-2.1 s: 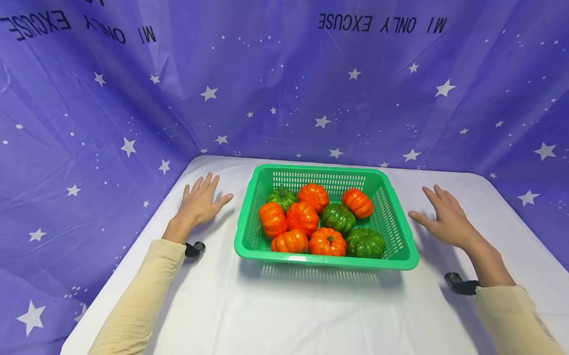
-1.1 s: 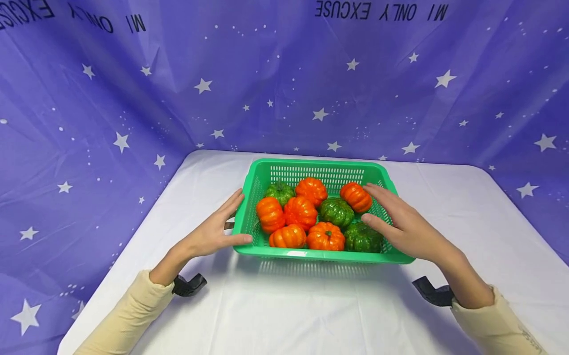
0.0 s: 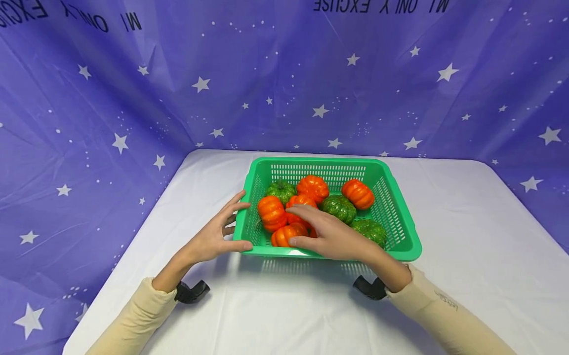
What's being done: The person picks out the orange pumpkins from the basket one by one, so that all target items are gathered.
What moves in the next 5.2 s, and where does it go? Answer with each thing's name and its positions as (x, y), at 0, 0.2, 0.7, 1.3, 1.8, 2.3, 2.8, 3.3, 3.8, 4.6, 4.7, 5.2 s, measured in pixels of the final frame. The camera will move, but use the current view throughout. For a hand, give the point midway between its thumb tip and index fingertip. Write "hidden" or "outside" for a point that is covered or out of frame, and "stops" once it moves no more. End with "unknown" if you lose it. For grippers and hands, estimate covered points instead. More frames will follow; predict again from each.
small orange pumpkin: (287, 237) (287, 237) (287, 237) (289, 237) (290, 235) (292, 235) (293, 229) (306, 225) (310, 221) (333, 206) (335, 207) (341, 205)
right hand: (286, 227) (286, 228) (286, 234) (288, 237) (287, 234) (289, 231) (292, 223) (305, 216) (308, 218) (335, 196) (337, 196) (342, 204)

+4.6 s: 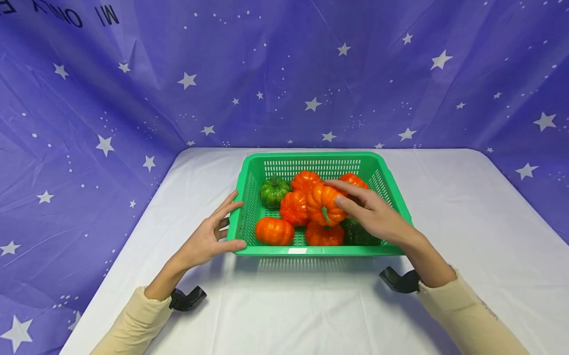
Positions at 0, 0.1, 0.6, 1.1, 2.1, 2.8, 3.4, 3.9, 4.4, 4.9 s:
small orange pumpkin: (327, 204) (329, 204) (335, 202) (346, 202) (393, 191) (427, 179) (421, 188) (421, 194) stops
right hand: (329, 193) (331, 193) (337, 201) (349, 199) (395, 188) (431, 174) (428, 183) (427, 189) (422, 190) (422, 191)

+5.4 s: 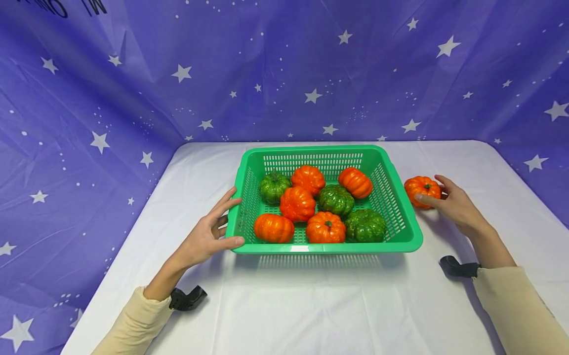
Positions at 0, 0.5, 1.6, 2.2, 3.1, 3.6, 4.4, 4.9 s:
right hand: (428, 185) (442, 185) (357, 195) (310, 204) (267, 226) (261, 222) (267, 218) (266, 212)

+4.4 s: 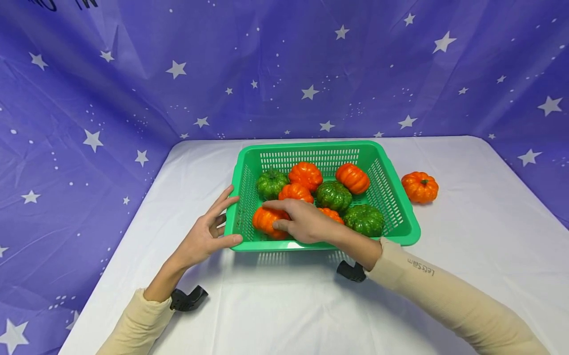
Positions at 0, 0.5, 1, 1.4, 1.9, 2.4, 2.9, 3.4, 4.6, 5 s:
orange pumpkin with long stem: (271, 222) (270, 218) (268, 214) (270, 211) (281, 205) (298, 200) (322, 190) (337, 190) (378, 190) (395, 188)
right hand: (265, 216) (264, 209) (265, 203) (269, 198) (279, 186) (302, 179) (331, 170) (348, 176) (396, 182) (417, 181)

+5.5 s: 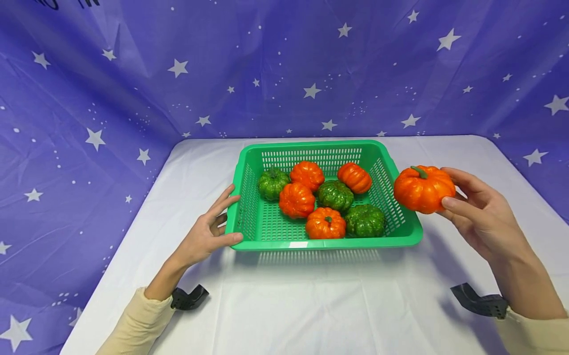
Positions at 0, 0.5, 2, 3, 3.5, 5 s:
orange pumpkin with long stem: (424, 189) (440, 190) (473, 185) (464, 192) stops
right hand: (443, 187) (459, 192) (481, 184) (470, 186) (470, 187) (493, 181)

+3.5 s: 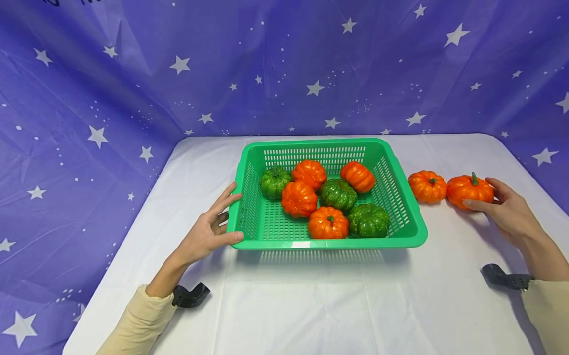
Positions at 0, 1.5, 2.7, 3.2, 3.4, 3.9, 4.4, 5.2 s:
right hand: (477, 187) (500, 182) (369, 197) (330, 215) (322, 215) (318, 215) (321, 219) (322, 210)

